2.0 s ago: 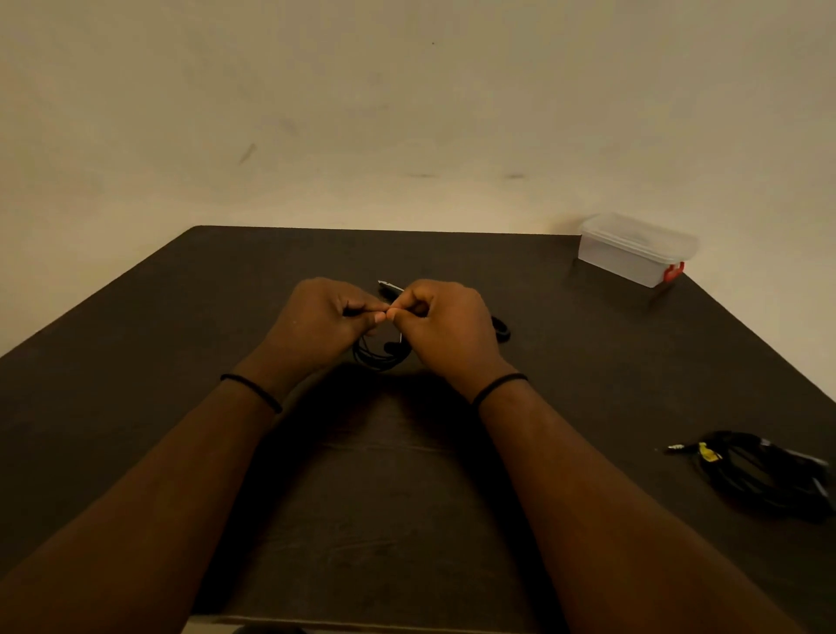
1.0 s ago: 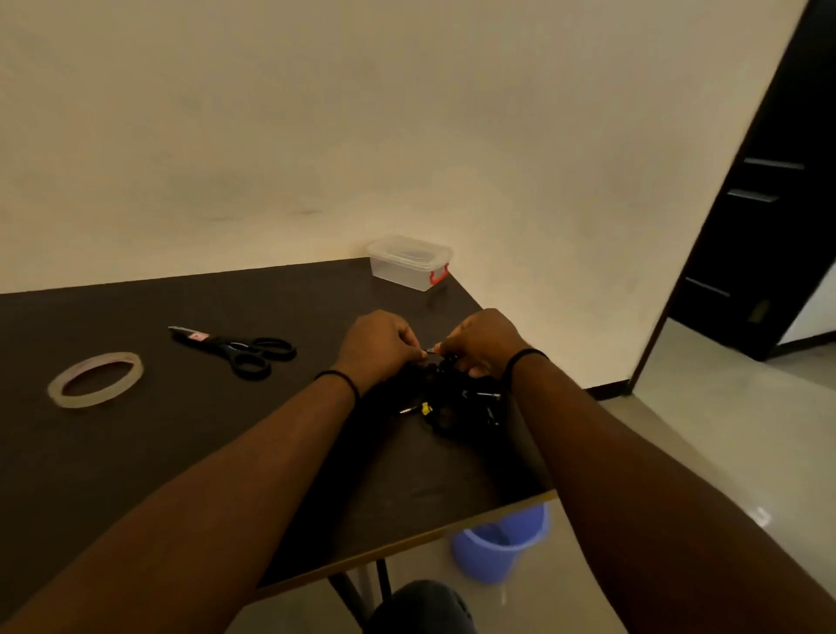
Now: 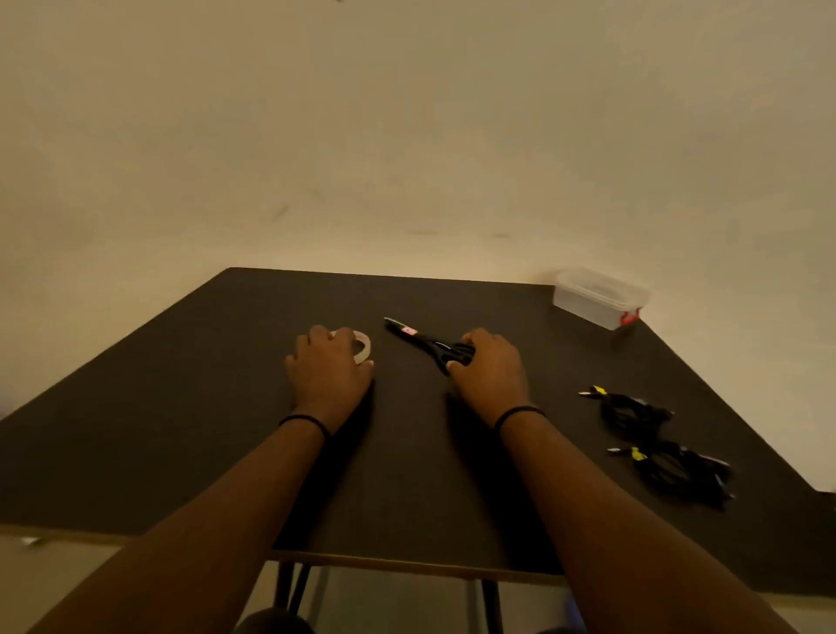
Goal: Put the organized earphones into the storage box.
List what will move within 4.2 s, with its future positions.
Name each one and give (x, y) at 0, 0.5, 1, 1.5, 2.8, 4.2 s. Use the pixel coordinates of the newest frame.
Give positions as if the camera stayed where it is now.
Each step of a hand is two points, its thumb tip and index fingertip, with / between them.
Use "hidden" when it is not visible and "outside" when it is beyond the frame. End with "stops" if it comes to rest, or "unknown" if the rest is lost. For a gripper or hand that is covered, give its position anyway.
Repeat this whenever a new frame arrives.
roll of clear tape: (347, 346) (374, 330) (391, 295) stops
black-handled scissors: (434, 345) (446, 328) (440, 296) stops
clear storage box with red latches: (596, 305) (596, 305) (596, 305) (596, 305) (412, 381) (413, 371)
clear plastic lid: (602, 286) (602, 286) (602, 286) (602, 286) (414, 355) (486, 278)
left hand: (371, 361)/(350, 339) (384, 337)/(372, 345) (406, 296)/(377, 299) (467, 282)/(443, 279) (356, 350)/(352, 364) (359, 345)/(343, 358)
right hand: (447, 365)/(459, 348) (441, 343)/(472, 329) (419, 306)/(458, 294) (537, 292)/(557, 281) (471, 356)/(476, 370) (516, 271)/(528, 279)

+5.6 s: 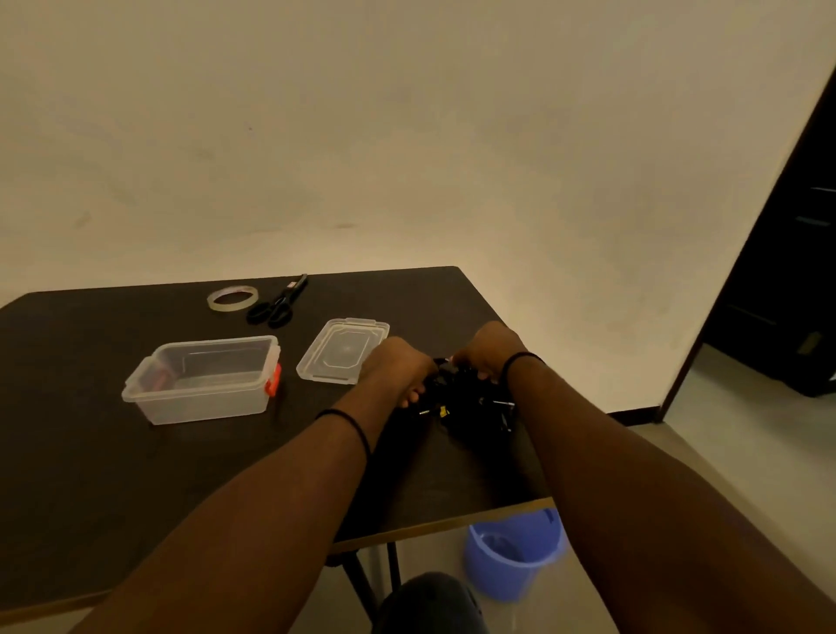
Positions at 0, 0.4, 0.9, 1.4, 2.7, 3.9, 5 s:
small coiled black earphones: (449, 382) (372, 306) (202, 366) hidden (203, 382) hidden hidden
larger coiled black earphones: (477, 418) (477, 418) (477, 418) hidden (230, 321) hidden hidden
clear plastic lid: (344, 349) (344, 349) (344, 349) (344, 349) (344, 349) (344, 351) (196, 356)
left hand: (432, 365)/(422, 379) (356, 309)/(352, 306) (189, 363)/(170, 358) (260, 313)/(255, 324) (219, 313)/(210, 314) (309, 333)/(305, 334) (154, 358)/(142, 377)
right hand: (454, 358)/(469, 363) (387, 287)/(394, 295) (223, 346)/(243, 343) (278, 318)/(289, 332) (250, 303)/(263, 306) (376, 359)/(390, 358) (240, 342)/(249, 344)

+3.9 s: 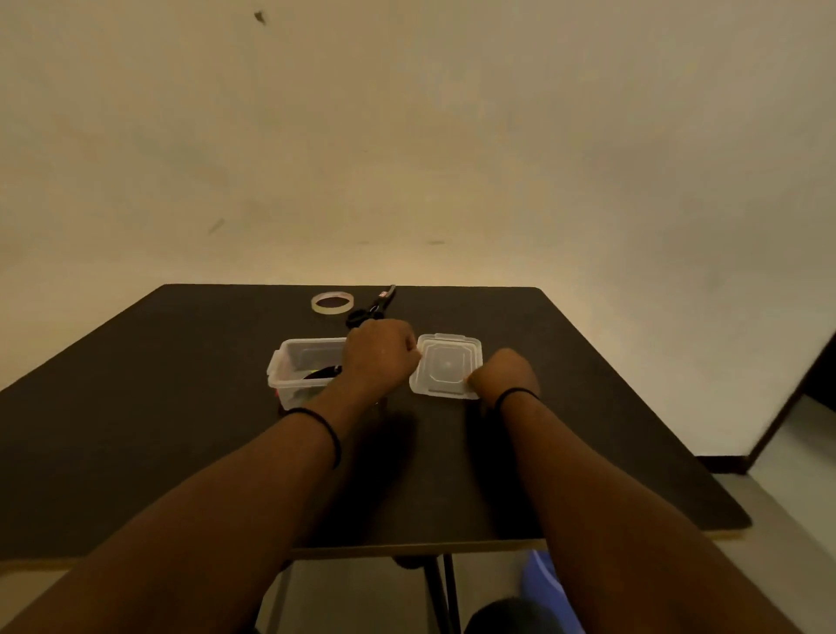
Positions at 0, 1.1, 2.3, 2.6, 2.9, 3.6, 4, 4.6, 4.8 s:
clear storage box with red latches: (320, 374) (328, 384) (334, 387) (330, 388) (317, 387) (320, 388) (325, 389) (408, 364) (450, 339)
clear plastic lid: (445, 365) (325, 356) (333, 362) (330, 362) (313, 364) (315, 364) (325, 363) (408, 344) (450, 320)
left hand: (419, 345)/(414, 345) (286, 355)/(274, 370) (345, 366)/(343, 358) (347, 369)/(342, 364) (241, 357)/(244, 372) (270, 356)/(270, 365) (278, 366)/(271, 366) (376, 369)/(369, 346) (432, 347)/(412, 309)
right hand: (474, 376)/(486, 376) (364, 348)/(369, 350) (395, 358)/(396, 361) (390, 357)/(388, 378) (329, 364)/(323, 349) (325, 369)/(315, 369) (324, 375)/(312, 368) (434, 360)/(436, 351) (469, 337)/(472, 328)

